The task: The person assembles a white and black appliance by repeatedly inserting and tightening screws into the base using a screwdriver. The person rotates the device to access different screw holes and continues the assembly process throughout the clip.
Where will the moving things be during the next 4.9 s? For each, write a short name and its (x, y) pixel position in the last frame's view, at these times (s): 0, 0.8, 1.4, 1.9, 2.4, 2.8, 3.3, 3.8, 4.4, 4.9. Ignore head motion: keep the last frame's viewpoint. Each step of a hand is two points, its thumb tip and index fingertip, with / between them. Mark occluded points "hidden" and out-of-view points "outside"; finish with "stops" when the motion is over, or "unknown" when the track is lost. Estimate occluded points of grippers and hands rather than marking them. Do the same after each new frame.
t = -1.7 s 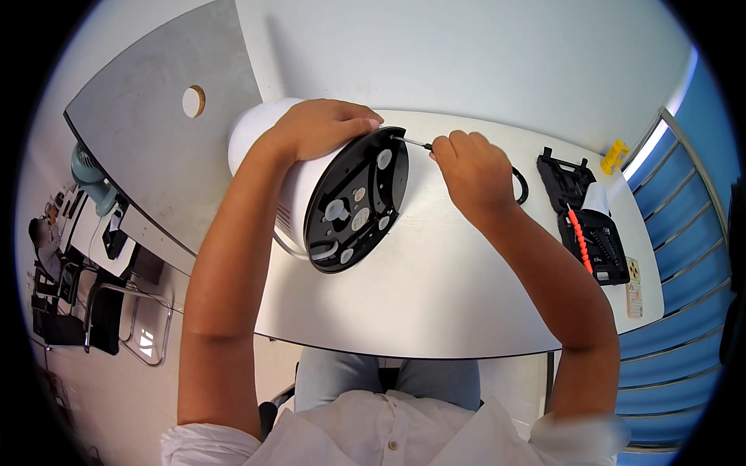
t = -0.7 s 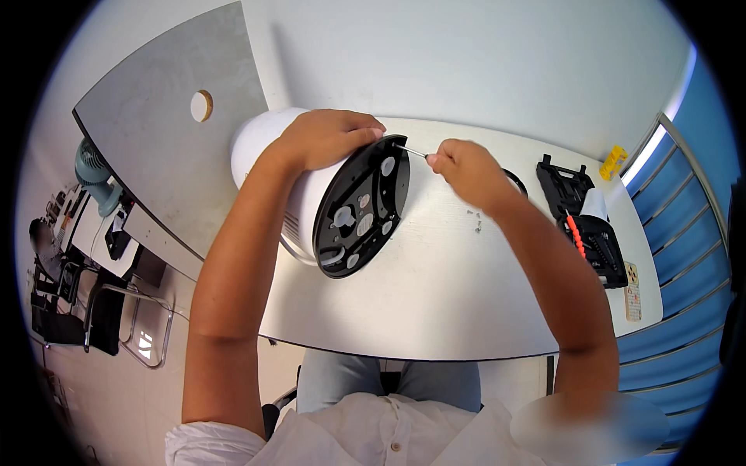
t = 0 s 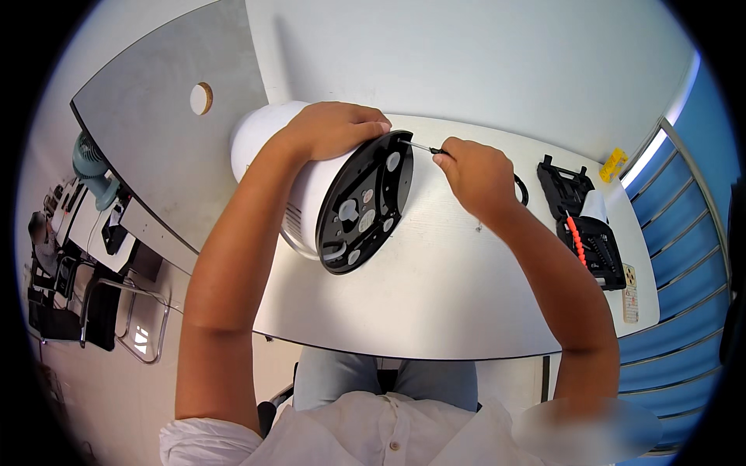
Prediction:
black-handled screwdriver: (439, 151) (440, 150) (444, 149) (438, 148) (440, 146) (437, 150) (489, 180) (469, 203) (434, 156) (394, 147)
small silver screw: (470, 210) (470, 210) (470, 210) (470, 210) (470, 210) (470, 210) (470, 210) (450, 195) (416, 170) (367, 164)
right hand: (440, 159)/(451, 165) (450, 155)/(457, 162) (446, 154)/(459, 158) (433, 152)/(452, 167) (436, 151)/(451, 151) (432, 153)/(452, 162) (484, 185)/(489, 188) (471, 204)/(471, 206) (423, 173)/(420, 168) (381, 159)/(379, 153)

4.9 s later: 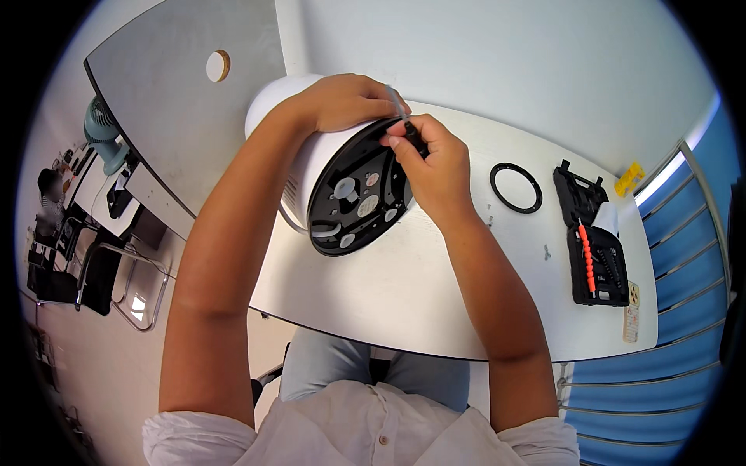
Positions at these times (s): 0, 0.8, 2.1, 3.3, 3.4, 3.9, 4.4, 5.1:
black-handled screwdriver: (410, 128) (412, 155) (402, 152) (413, 166) (410, 160) (405, 145) (407, 143) (495, 194)
right hand: (396, 139)/(395, 133) (408, 144)/(402, 141) (399, 139)/(393, 138) (401, 138)/(403, 133) (397, 137)/(401, 130) (399, 129)/(396, 119) (399, 127)/(400, 116) (490, 202)/(497, 203)

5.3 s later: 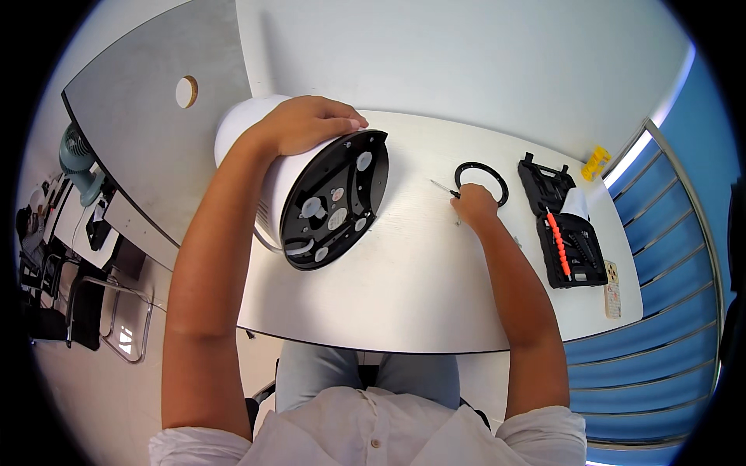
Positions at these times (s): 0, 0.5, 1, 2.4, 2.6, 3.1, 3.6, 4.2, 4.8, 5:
black-handled screwdriver: (456, 195) (456, 158) (394, 157) (347, 178) (348, 177) (354, 172) (349, 176) stops
small silver screw: hidden (423, 164) (357, 152) hidden hidden hidden hidden hidden hidden hidden
right hand: (454, 202)/(463, 201) (429, 163)/(427, 163) (362, 159)/(364, 153) (345, 153)/(348, 147) (345, 153)/(349, 148) stops

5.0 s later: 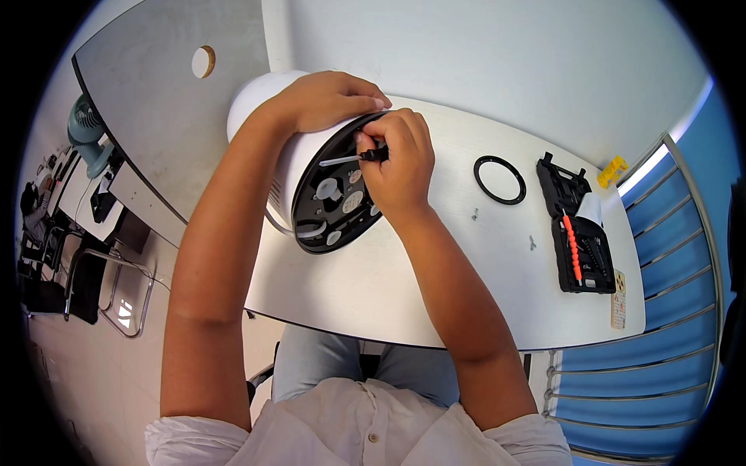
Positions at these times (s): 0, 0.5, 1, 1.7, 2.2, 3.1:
black-handled screwdriver: (368, 155) (371, 156) (446, 162) (422, 157) (421, 157) (421, 148)
right hand: (362, 134)/(371, 133) (360, 135)/(372, 130) (447, 176)/(445, 158) (427, 168)/(434, 162) (426, 166)/(433, 161) (433, 162)/(435, 158)

